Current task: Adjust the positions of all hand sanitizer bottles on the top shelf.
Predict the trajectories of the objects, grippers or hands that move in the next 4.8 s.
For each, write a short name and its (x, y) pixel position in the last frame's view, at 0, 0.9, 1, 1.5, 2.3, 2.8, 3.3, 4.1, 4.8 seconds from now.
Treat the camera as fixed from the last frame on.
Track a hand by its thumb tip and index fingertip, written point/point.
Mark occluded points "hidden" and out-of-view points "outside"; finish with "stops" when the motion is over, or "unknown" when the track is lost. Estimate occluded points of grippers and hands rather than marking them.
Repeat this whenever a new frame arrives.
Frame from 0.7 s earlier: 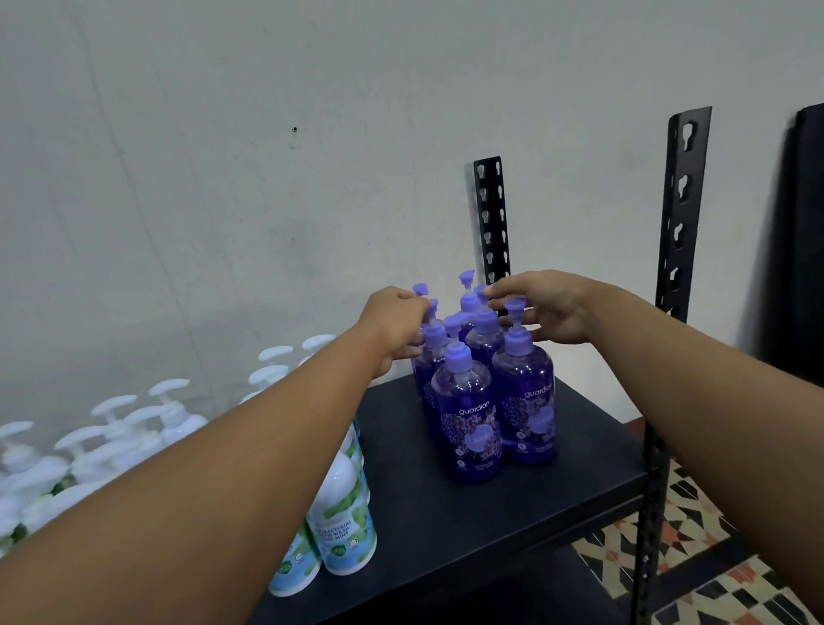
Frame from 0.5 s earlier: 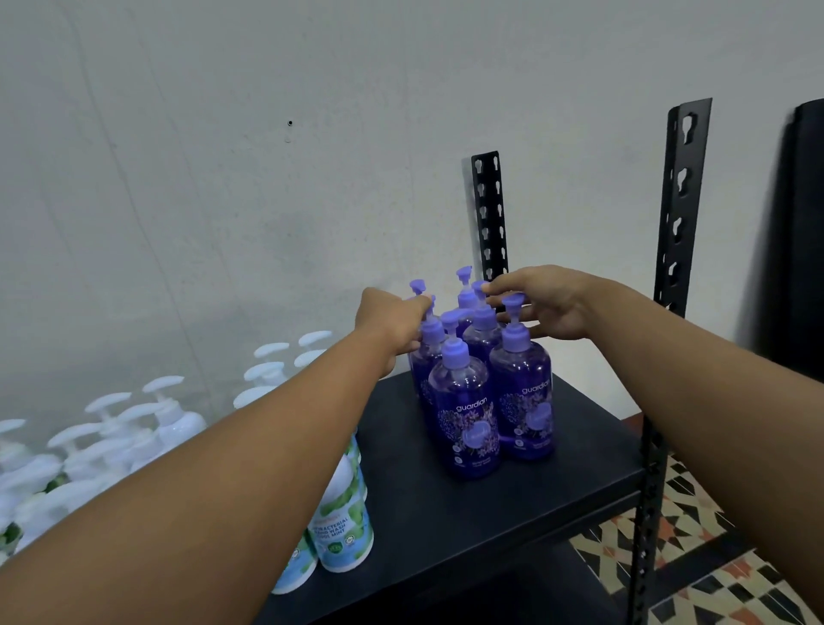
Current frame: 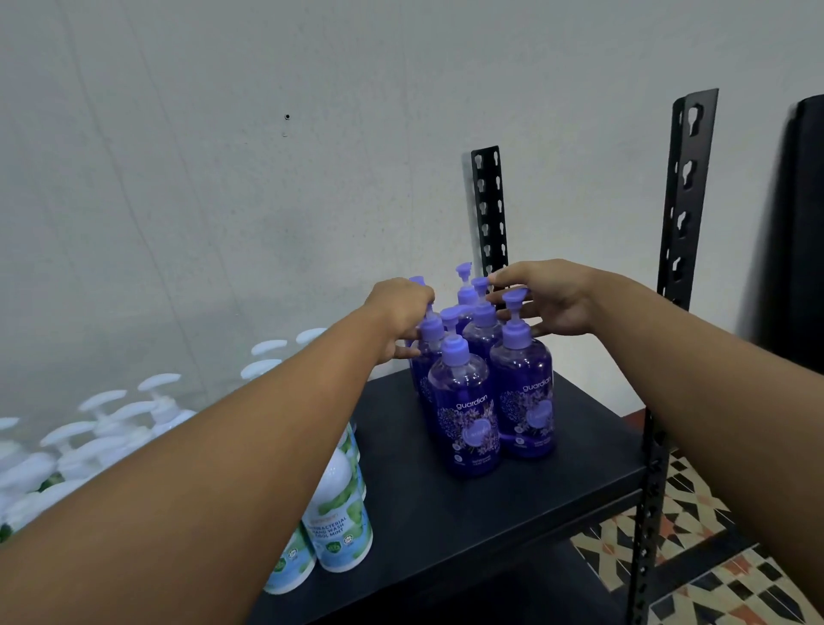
left hand: (427, 302)/(434, 304) (419, 301)/(440, 293) (410, 286)/(425, 288) (419, 281)/(418, 285) (424, 279)/(417, 282) (419, 283)/(420, 281) (416, 275)/(414, 283) (434, 295)/(431, 306) (427, 295)/(428, 304)
right hand: (489, 286)/(483, 293) (490, 278)/(485, 292) (493, 264)/(489, 284) (479, 264)/(474, 273) (481, 270)/(472, 273) (486, 272)/(469, 272) (487, 262)/(478, 267) (496, 279)/(493, 286) (477, 273)/(478, 285)

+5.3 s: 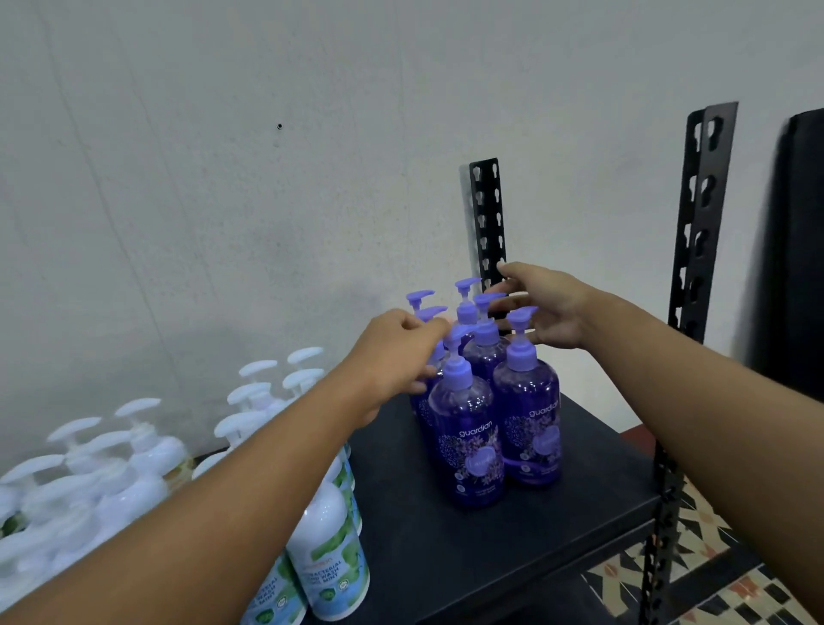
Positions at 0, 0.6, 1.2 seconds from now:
left hand: (448, 317)/(435, 339) (457, 339)/(454, 346) (455, 330)/(463, 339)
right hand: (496, 271)/(496, 296) (490, 247)/(470, 288) (543, 293)/(519, 321)

